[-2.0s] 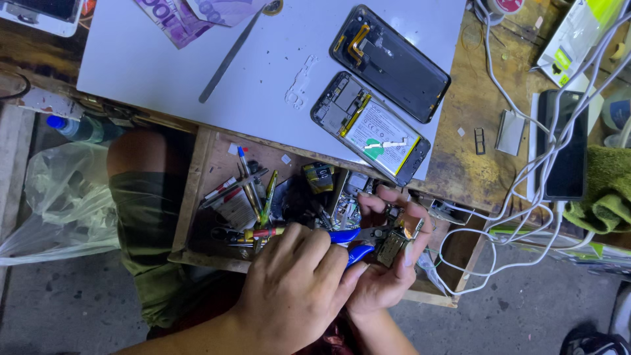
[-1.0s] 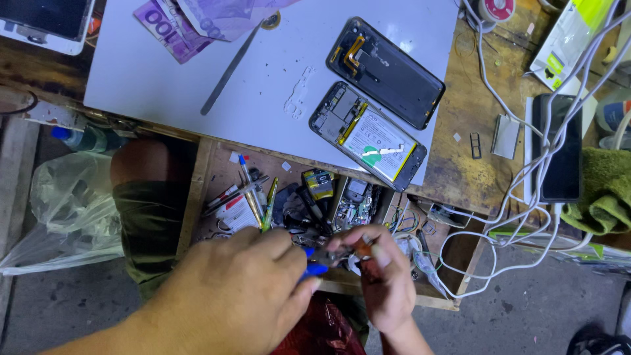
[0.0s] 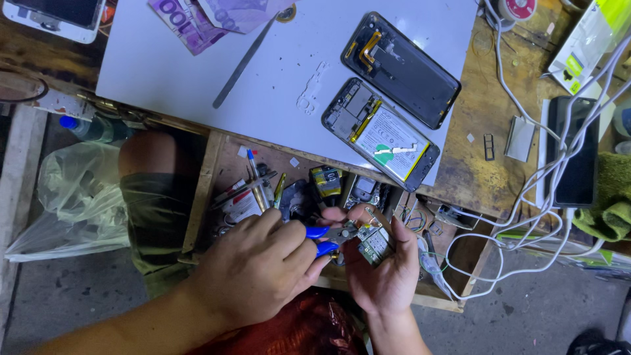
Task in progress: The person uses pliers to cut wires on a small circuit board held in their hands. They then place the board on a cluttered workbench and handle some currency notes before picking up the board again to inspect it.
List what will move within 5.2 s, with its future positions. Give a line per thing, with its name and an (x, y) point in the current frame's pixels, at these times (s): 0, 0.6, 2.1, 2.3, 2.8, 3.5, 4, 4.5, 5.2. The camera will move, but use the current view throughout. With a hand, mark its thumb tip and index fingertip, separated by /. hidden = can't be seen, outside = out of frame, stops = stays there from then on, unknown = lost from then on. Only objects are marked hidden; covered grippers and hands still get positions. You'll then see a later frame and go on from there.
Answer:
blue-handled cutting pliers: (325, 238) (309, 251) (302, 239) (290, 247) (287, 248) (315, 229) (316, 230) (314, 239) (294, 243)
small circuit board: (373, 242) (357, 245) (350, 242) (351, 246) (345, 246) (354, 244) (349, 247) (343, 247) (342, 254)
left hand: (323, 268)/(301, 258) (297, 255)/(280, 266) (297, 265)/(281, 252) (298, 260)/(267, 256) (290, 259)/(260, 258) (308, 263)/(289, 241) (307, 256)/(289, 243) (307, 269)/(287, 257) (300, 252)/(274, 252)
right hand: (402, 221)/(355, 215) (372, 224)/(336, 236) (364, 219)/(327, 223) (364, 223)/(330, 238) (361, 223)/(327, 237) (390, 214)/(331, 214) (378, 217)/(329, 213) (362, 221)/(328, 223) (364, 227)/(334, 232)

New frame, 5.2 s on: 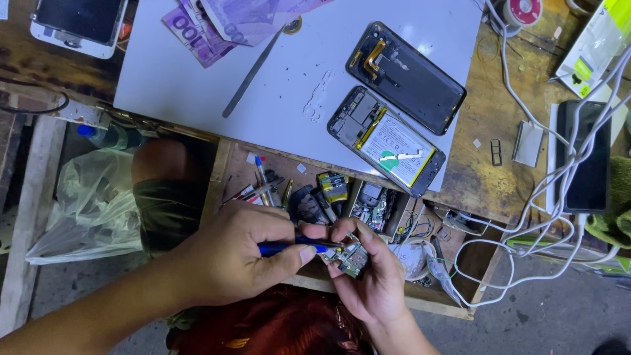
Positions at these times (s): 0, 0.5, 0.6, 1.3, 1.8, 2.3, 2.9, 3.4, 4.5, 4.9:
blue-handled cutting pliers: (301, 246) (311, 242) (293, 232) (320, 226) (327, 227) (314, 240) (297, 255) (289, 250) (290, 241) (302, 228)
small circuit board: (348, 256) (346, 254) (352, 245) (363, 243) (358, 251) (345, 245) (358, 263) (353, 264) (358, 270) (378, 246)
left hand: (306, 254)/(281, 254) (301, 247)/(283, 257) (295, 247)/(276, 243) (313, 264)/(295, 244) (304, 264)/(291, 239) (296, 272)/(282, 252) (309, 276)/(282, 265) (303, 263)/(267, 262) (300, 259)/(275, 255) (305, 257)/(278, 242)
right hand: (371, 231)/(341, 235) (372, 235)/(336, 234) (381, 223)/(340, 223) (407, 242)/(341, 216) (392, 253)/(335, 218) (351, 254)/(332, 226) (383, 243)/(344, 236) (369, 243)/(332, 246) (374, 245)/(335, 243) (424, 240)/(358, 217)

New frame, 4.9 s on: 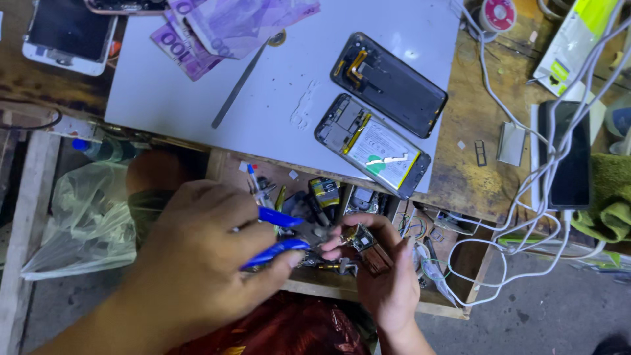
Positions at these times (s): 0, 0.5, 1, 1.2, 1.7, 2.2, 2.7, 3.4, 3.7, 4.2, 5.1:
blue-handled cutting pliers: (291, 234) (309, 240) (312, 248) (306, 254) (286, 252) (283, 250) (287, 259) (289, 241) (291, 238) (326, 236) (338, 238)
small circuit board: (369, 248) (357, 254) (346, 254) (346, 257) (348, 259) (350, 265) (350, 281) (349, 256) (354, 249) (380, 234) (383, 241)
left hand: (294, 262)/(267, 248) (312, 270)/(282, 257) (309, 270)/(282, 262) (303, 276)/(274, 267) (292, 273)/(264, 258) (291, 266)/(252, 257) (290, 282)/(267, 267) (291, 270)/(264, 253) (296, 266)/(265, 251) (340, 262)/(314, 250) (350, 265)/(325, 254)
right hand: (413, 241)/(349, 221) (392, 270)/(339, 226) (378, 270)/(332, 234) (386, 271)/(329, 239) (361, 244)/(330, 249) (363, 238)/(337, 249) (363, 249)/(340, 267) (361, 238)/(336, 244) (373, 229)/(340, 235) (420, 234)/(382, 197) (398, 263)/(406, 205)

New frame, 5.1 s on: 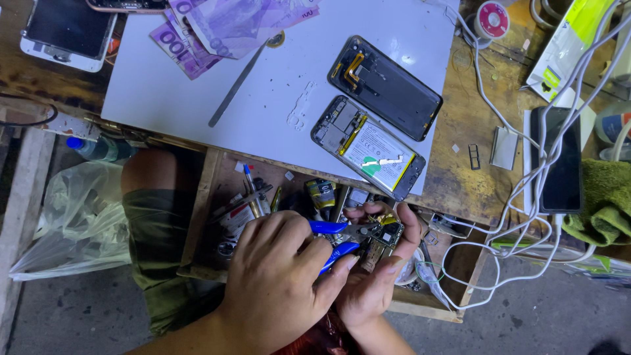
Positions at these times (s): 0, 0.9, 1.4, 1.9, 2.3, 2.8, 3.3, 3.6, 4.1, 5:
blue-handled cutting pliers: (337, 239) (345, 243) (341, 239) (335, 234) (336, 231) (336, 231) (338, 226) (333, 223) (330, 220) (324, 215)
small circuit board: (381, 242) (382, 238) (381, 237) (380, 236) (380, 236) (379, 238) (380, 235) (380, 232) (373, 231) (363, 226)
left hand: (350, 266)/(324, 254) (353, 269)/(326, 263) (348, 265)/(320, 260) (350, 260)/(320, 252) (349, 259)/(321, 251) (349, 259)/(321, 249) (350, 256)/(320, 246) (339, 255)/(312, 242) (341, 249)/(314, 240) (332, 245)/(307, 231)
right hand: (396, 263)/(403, 208) (381, 260)/(397, 213) (401, 262)/(398, 211) (410, 247)/(397, 205) (403, 251)/(396, 205) (390, 255)/(398, 206) (420, 241)/(395, 201) (421, 235)/(392, 197) (414, 233)/(387, 195) (395, 228)/(376, 193)

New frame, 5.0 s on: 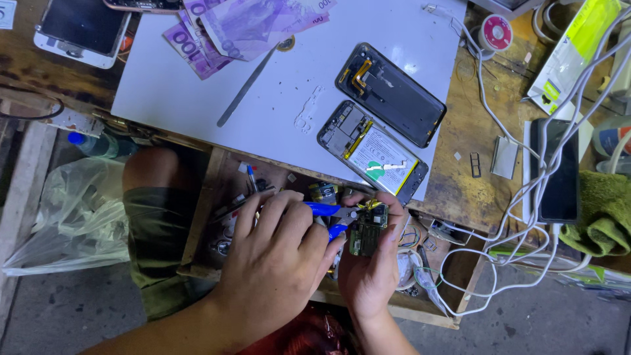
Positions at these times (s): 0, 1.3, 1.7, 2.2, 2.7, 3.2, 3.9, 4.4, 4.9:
blue-handled cutting pliers: (331, 217) (329, 219) (334, 222) (331, 227) (304, 233) (325, 234) (327, 231) (322, 236) (308, 228)
small circuit board: (368, 229) (368, 230) (372, 231) (370, 234) (365, 235) (379, 240) (373, 240) (368, 240) (372, 248)
left hand: (338, 247)/(314, 232) (341, 250)/(315, 235) (344, 257)/(317, 244) (335, 255)/(308, 250) (322, 243)/(309, 235) (332, 262)/(315, 244) (336, 259)/(320, 238) (332, 255)/(311, 247) (306, 233)/(286, 249)
right hand: (400, 233)/(382, 197) (399, 237)/(384, 197) (384, 247)/(388, 203) (399, 242)/(383, 203) (388, 221)/(358, 199) (409, 235)/(379, 198) (400, 238)/(379, 201) (396, 231)/(367, 197) (397, 238)/(359, 211)

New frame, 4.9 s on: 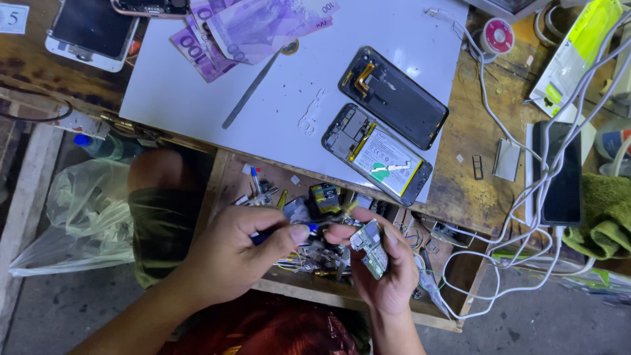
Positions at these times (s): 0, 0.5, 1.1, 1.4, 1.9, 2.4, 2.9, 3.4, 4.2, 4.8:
blue-handled cutting pliers: (304, 229) (272, 240) (271, 243) (270, 243) (271, 242) (269, 243) (256, 255) (245, 272) hidden hidden
small circuit board: (370, 248) (389, 250) (390, 252) (389, 251) (386, 250) (383, 248) (433, 216) (464, 71) (491, 71) (488, 72)
purple banknote with portrait: (210, 46) (210, 46) (210, 46) (210, 46) (210, 46) (210, 46) (210, 46) (164, 24) outside outside
left hand: (302, 234)/(283, 250) (285, 255)/(271, 243) (280, 258)/(267, 248) (280, 259)/(267, 248) (279, 258)/(266, 247) (279, 257)/(265, 248) (266, 260)/(255, 249) (168, 48)/(119, 5) outside outside
right hand: (394, 237)/(357, 211) (432, 258)/(388, 224) (430, 260)/(393, 226) (429, 259)/(390, 226) (426, 256)/(386, 223) (423, 254)/(382, 222) (491, 213)/(421, 195) (560, 19)/(445, 42) (574, 21)/(476, 38) (564, 23)/(473, 40)

